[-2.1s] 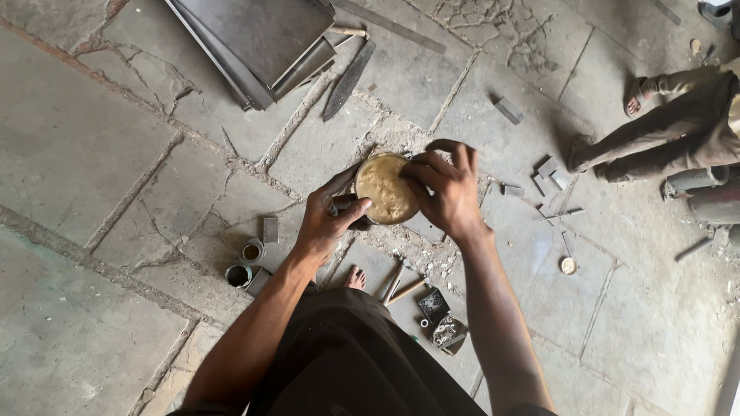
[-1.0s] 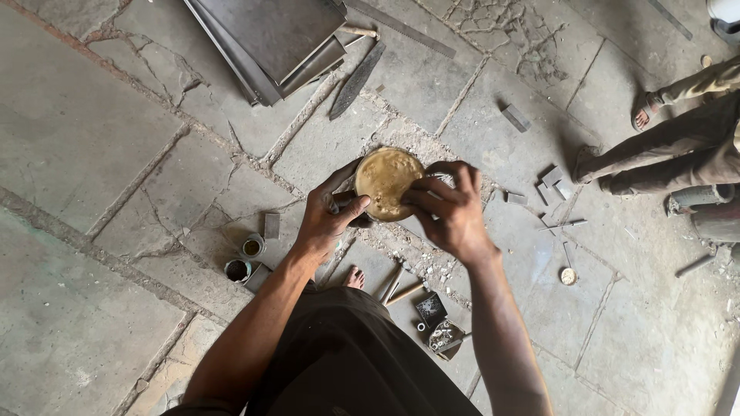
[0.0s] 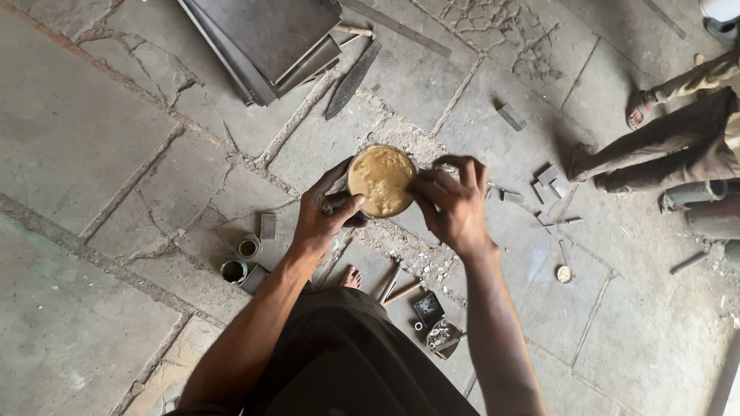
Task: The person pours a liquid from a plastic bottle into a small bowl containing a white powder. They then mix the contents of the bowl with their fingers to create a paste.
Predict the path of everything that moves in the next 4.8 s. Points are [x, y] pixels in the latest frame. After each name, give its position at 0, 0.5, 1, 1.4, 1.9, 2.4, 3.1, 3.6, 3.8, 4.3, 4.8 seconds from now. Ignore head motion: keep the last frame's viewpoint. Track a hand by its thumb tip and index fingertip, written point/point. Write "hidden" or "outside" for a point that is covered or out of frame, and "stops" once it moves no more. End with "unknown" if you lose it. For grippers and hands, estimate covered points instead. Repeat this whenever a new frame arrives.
thin metal stirring stick: hidden hidden [411, 174] [414, 179] [405, 175] [405, 192] [407, 189] [401, 186] [406, 176] hidden hidden
right hand: [411, 187]/[414, 182] [414, 181]/[419, 179] [416, 180]/[418, 178] [410, 179]/[413, 176] [408, 179]/[412, 176] [411, 185]/[414, 179] [411, 187]/[416, 182] [404, 181]/[408, 177] [405, 181]/[409, 178] [395, 191]/[397, 186] [394, 188]/[397, 180]

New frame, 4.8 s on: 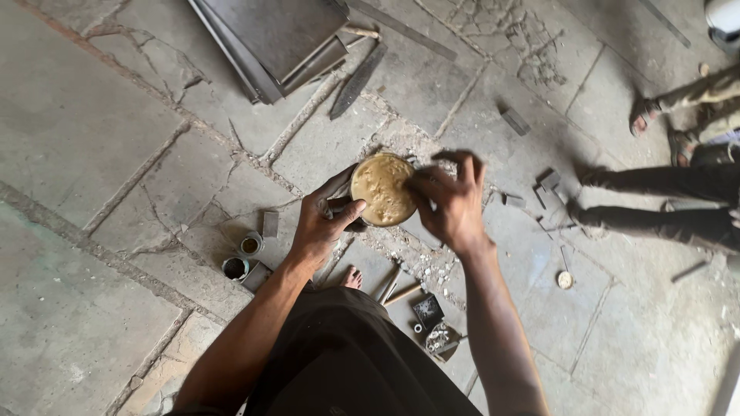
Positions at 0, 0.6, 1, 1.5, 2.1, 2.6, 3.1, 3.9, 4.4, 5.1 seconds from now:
small round bowl of yellow paste: [384, 190] [387, 190] [381, 188] [373, 195] [373, 192] [369, 191] stops
thin metal stirring stick: hidden [413, 172] [410, 187] [399, 182] [389, 178] [393, 178] [400, 172] [399, 181] [390, 197] [395, 191]
left hand: [363, 203]/[360, 168] [365, 205]/[360, 169] [359, 204]/[353, 168] [353, 206]/[347, 172] [351, 205]/[345, 175] [348, 205]/[341, 171] [347, 203]/[342, 170] [345, 205]/[338, 173] stops
right hand: [398, 187]/[402, 179] [412, 174]/[417, 169] [414, 183]/[415, 176] [404, 184]/[405, 175] [391, 181]/[393, 172] [395, 178]/[398, 174] [407, 174]/[409, 169] [405, 185]/[408, 181] [397, 197]/[402, 192] [401, 191]/[408, 185]

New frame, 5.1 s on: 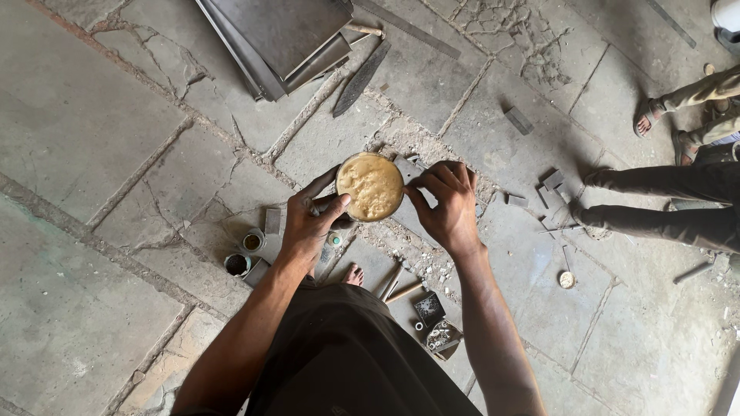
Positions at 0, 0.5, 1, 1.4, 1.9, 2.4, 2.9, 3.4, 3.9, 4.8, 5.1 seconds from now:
thin metal stirring stick: [401, 188] [405, 186] [404, 174] [399, 166] [400, 165] [384, 161] [385, 179] hidden hidden [405, 183] [402, 174]
right hand: [406, 188]/[414, 183] [412, 185]/[419, 183] [410, 172]/[414, 168] [404, 166]/[410, 164] [405, 165]/[408, 160] [388, 160]/[392, 153] [387, 173]/[391, 172] [383, 174]/[387, 170] [377, 173]/[382, 169] [409, 177]/[414, 176] [406, 177]/[411, 175]

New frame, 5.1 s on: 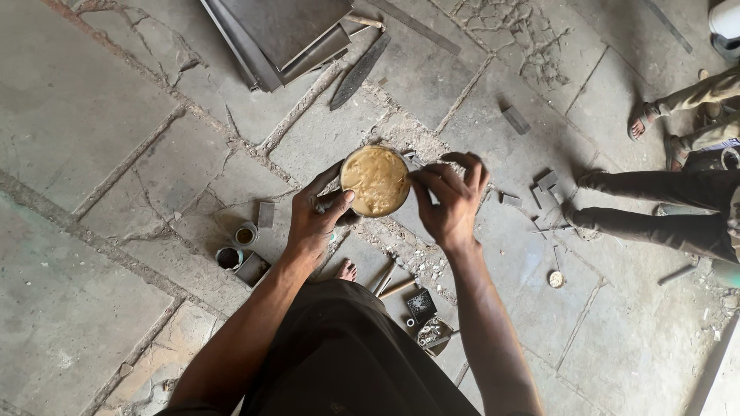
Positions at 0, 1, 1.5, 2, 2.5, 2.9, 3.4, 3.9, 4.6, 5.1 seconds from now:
small round bowl of yellow paste: [375, 181] [370, 176] [369, 179] [371, 184] [367, 182] [369, 180] [366, 181] [366, 179] [355, 176] [355, 178]
thin metal stirring stick: [405, 177] [396, 197] [399, 196] [407, 172] [402, 185] [401, 170] [398, 179] [387, 183] [384, 183] [387, 175]
left hand: [352, 194]/[346, 166] [348, 192]/[339, 161] [348, 195]/[339, 163] [349, 199]/[341, 167] [343, 197]/[337, 167] [348, 199]/[340, 168] [343, 198]/[337, 168] [347, 197]/[337, 165] [336, 195]/[324, 161] [334, 196]/[324, 164]
right hand: [409, 180]/[414, 179] [401, 197]/[409, 197] [405, 199]/[413, 199] [417, 174]/[421, 169] [410, 184]/[414, 179] [408, 171]/[414, 167] [409, 176]/[408, 175] [391, 185]/[393, 180] [392, 187]/[396, 179] [394, 178]/[400, 172]

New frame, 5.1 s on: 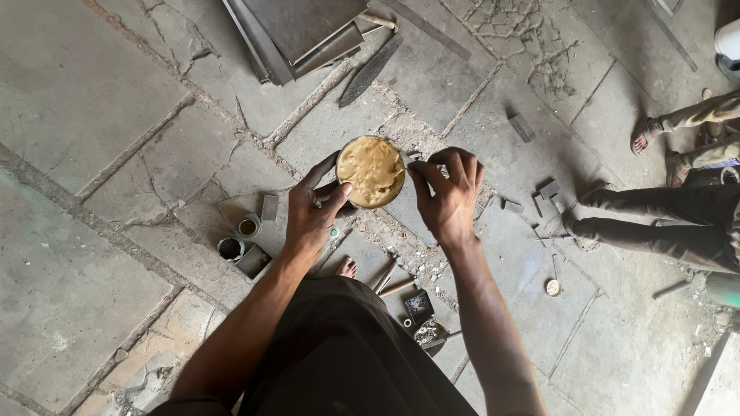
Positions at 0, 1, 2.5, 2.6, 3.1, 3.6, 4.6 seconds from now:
thin metal stirring stick: [401, 170] [401, 161] [397, 154] [397, 163] stops
right hand: [409, 173]/[415, 168] [404, 161]/[410, 158] [409, 151]/[402, 152] [407, 158]/[400, 159] [401, 158]/[407, 153] [405, 173]/[409, 166] [409, 171]/[411, 163]

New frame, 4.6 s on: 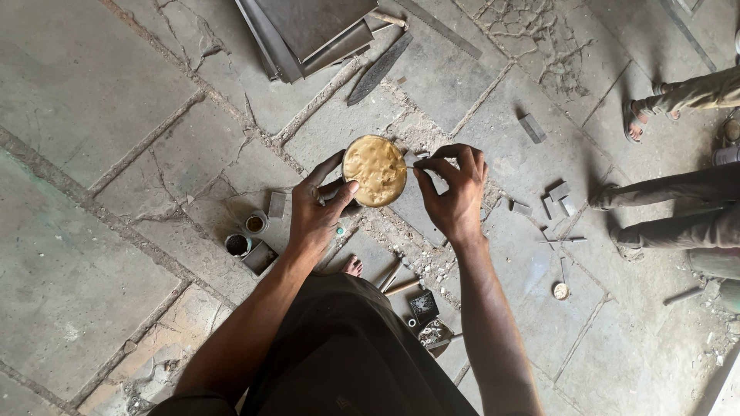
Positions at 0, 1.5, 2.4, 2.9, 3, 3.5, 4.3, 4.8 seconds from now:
thin metal stirring stick: [408, 168] [389, 180] [411, 170] [409, 168] [410, 169] [415, 173] [418, 176] [422, 177]
right hand: [418, 172]/[420, 164] [393, 176]/[397, 172] [414, 165]/[419, 161] [415, 171]/[422, 170] [416, 172]/[422, 167] [423, 176]/[429, 172] [428, 181]/[433, 176] [431, 181]/[438, 180]

